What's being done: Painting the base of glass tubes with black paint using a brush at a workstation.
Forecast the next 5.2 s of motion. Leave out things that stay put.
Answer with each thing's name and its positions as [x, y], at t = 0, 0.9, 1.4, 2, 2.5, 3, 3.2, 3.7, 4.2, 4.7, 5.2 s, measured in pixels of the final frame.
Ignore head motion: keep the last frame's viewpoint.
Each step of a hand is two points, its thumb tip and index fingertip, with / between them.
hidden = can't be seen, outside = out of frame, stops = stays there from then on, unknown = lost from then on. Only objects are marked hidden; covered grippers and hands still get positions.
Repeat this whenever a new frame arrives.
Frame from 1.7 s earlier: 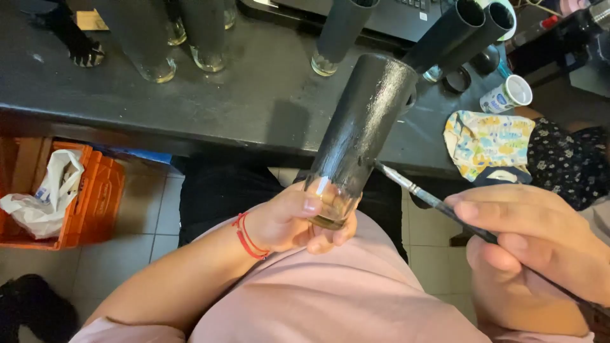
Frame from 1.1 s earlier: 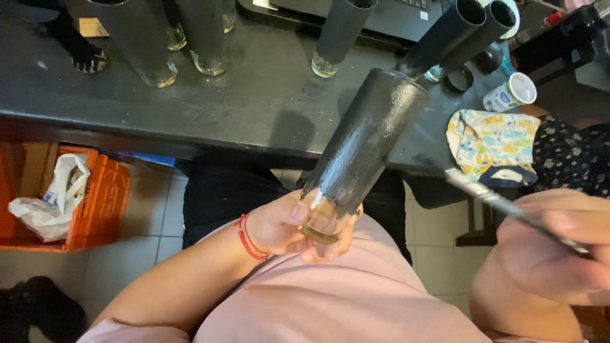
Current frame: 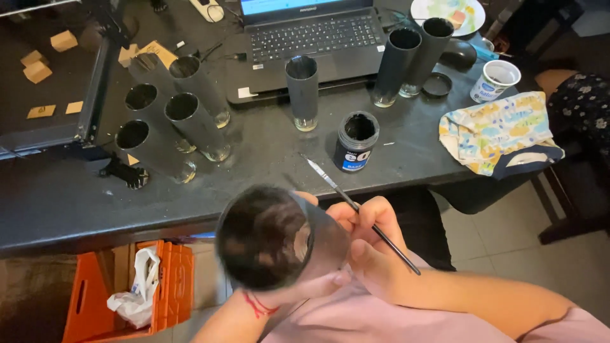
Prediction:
black-painted tall glass: [281, 240] [283, 195] [259, 197] [226, 205] [219, 206] [226, 206] [226, 206] [234, 197] [280, 179] [289, 188] [285, 198]
black-handled paintbrush: [360, 212] [369, 213] [412, 216] [514, 192] [499, 196] [502, 197] [500, 198] [454, 120] [417, 117] [398, 114] [379, 117]
left hand: [334, 272]/[323, 221] [333, 243]/[349, 212] [320, 252]/[307, 222] [290, 242]/[279, 228] [283, 241]/[272, 241] [287, 244]/[276, 237] [287, 244]/[276, 233] [295, 240]/[285, 225] [324, 212]/[315, 197] [326, 198]/[320, 185] [327, 210]/[323, 194]
right hand: [359, 247]/[363, 230] [343, 244]/[361, 235] [388, 240]/[401, 240] [476, 211]/[488, 215] [463, 216]/[471, 222] [474, 216]/[485, 216] [481, 215]/[485, 212] [438, 115]/[431, 114] [400, 120]/[404, 121] [386, 112]/[381, 115] [369, 113]/[363, 116]

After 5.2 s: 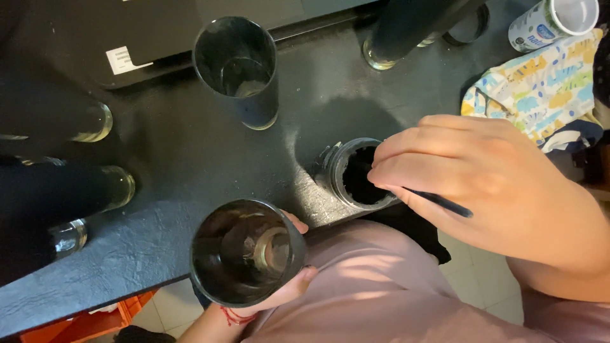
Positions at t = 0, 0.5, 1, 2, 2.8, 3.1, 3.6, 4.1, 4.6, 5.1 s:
black-painted tall glass: [248, 252] [254, 228] [270, 215] [328, 323] [335, 312] [343, 324] [341, 314] [352, 324] [351, 335] [347, 332]
black-handled paintbrush: [415, 191] [467, 165] [569, 154] outside outside outside outside outside outside outside
left hand: [311, 264]/[300, 228] [312, 265]/[304, 233] [322, 300]/[314, 265] outside outside outside outside outside outside outside
right hand: [393, 177]/[379, 179] [420, 171]/[421, 176] outside outside outside outside outside outside outside outside

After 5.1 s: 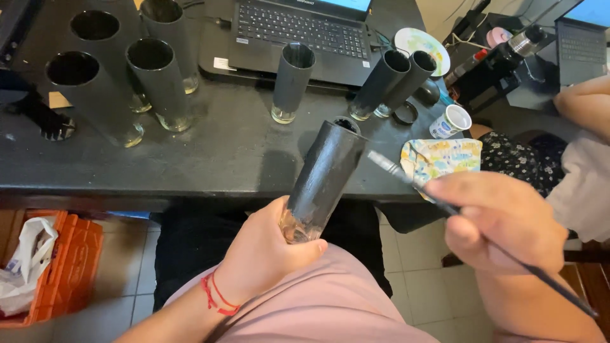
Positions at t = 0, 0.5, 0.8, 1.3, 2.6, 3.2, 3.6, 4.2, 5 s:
black-handled paintbrush: [475, 227] [458, 245] [459, 220] [434, 254] [439, 273] [467, 247] [422, 254] [469, 232] [445, 256]
left hand: [322, 245]/[301, 234] [322, 242]/[297, 235] [321, 240]/[291, 234] [318, 238]/[295, 230] [316, 246]/[290, 239] [311, 254]/[308, 242] [317, 254]/[290, 247] [311, 260]/[305, 245] [311, 257]/[286, 247]
right hand: [458, 228]/[476, 217] [436, 234]/[437, 219] [443, 215]/[449, 201] [427, 260]/[439, 254] [410, 268]/[390, 245] [441, 242]/[416, 211] [408, 258]/[429, 248] [450, 228]/[466, 219] [434, 265]/[411, 215]

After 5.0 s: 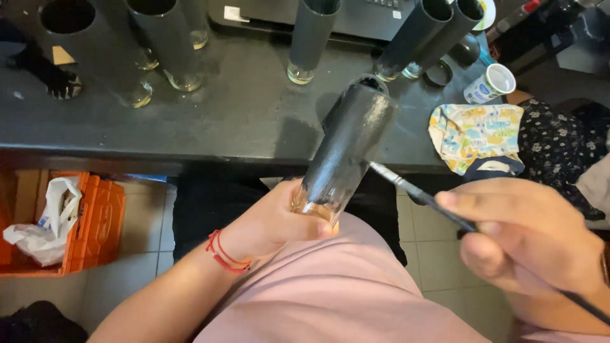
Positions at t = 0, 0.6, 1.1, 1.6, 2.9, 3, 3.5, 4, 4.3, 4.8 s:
black-painted tall glass: [345, 152] [349, 150] [349, 160] [325, 145] [292, 103] [288, 100] [300, 113] [310, 109] [340, 129] [338, 150]
black-handled paintbrush: [486, 238] [461, 266] [469, 245] [476, 232] [409, 94] [406, 96] [399, 91] [485, 102] [477, 129] [503, 202]
left hand: [330, 231]/[304, 219] [333, 227]/[311, 221] [307, 225]/[344, 219] [287, 206]/[359, 204] [324, 150]/[330, 129] [320, 149]/[327, 124] [324, 154]/[332, 130] [326, 163]/[330, 164] [344, 190]/[350, 180] [320, 214]/[350, 204]
right hand: [472, 247]/[449, 190] [469, 269]/[437, 231] [487, 250]/[469, 219] [521, 229]/[508, 239] [385, 89]/[399, 98] [382, 87]/[398, 97] [377, 89]/[393, 100] [537, 92]/[528, 102] [532, 136]/[522, 131] [517, 229]/[518, 210]

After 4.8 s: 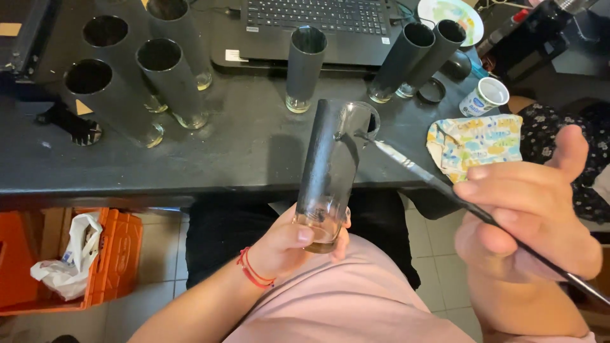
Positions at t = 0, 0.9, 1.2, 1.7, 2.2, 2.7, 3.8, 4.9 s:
black-painted tall glass: [331, 174] [317, 154] [317, 151] [326, 152] [322, 152] [331, 173] [330, 190] [336, 197]
black-handled paintbrush: [484, 216] [442, 253] [432, 268] [435, 250] [444, 212] [459, 207] [490, 204] [510, 241]
left hand: [316, 237]/[348, 225] [324, 224]/[315, 208] [327, 223]/[318, 213] [332, 222]/[315, 216] [324, 227]/[305, 223] [309, 243]/[337, 225] [307, 260]/[334, 242] [313, 270]/[323, 254]
right hand: [497, 243]/[502, 223] [428, 266]/[415, 242] [424, 276]/[411, 247] [426, 259]/[430, 242] [492, 249]/[481, 225] [474, 217]/[476, 204] [491, 229]/[495, 209] [536, 258]/[538, 238]

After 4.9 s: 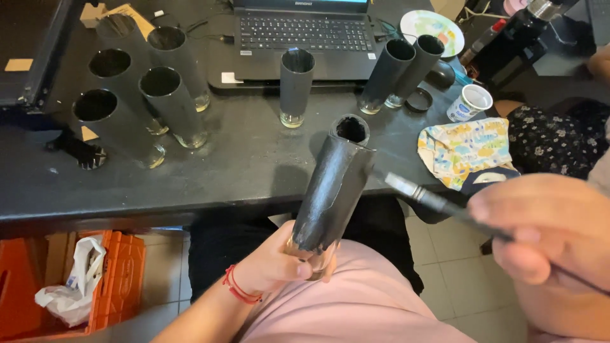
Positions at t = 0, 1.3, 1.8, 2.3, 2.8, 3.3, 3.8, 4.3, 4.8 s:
black-painted tall glass: [331, 202] [330, 187] [328, 187] [327, 190] [330, 189] [334, 193] [328, 187] stops
black-handled paintbrush: [491, 232] [449, 252] [456, 227] [449, 200] [451, 239] [455, 239] [450, 265] [444, 244] [436, 248]
left hand: [312, 272]/[322, 257] [333, 262]/[328, 247] [335, 265]/[332, 249] [323, 261]/[326, 255] [309, 255]/[321, 255] [312, 256]/[334, 254] [298, 252]/[323, 254] [282, 238]/[335, 249] [283, 237]/[335, 257]
right hand: [515, 245]/[516, 227] [439, 249]/[436, 241] [448, 232]/[440, 211] [469, 228]/[467, 208] [454, 246]/[461, 236] [467, 248]/[464, 235] [465, 276]/[437, 241] [467, 263]/[475, 263] [461, 267]/[465, 257]

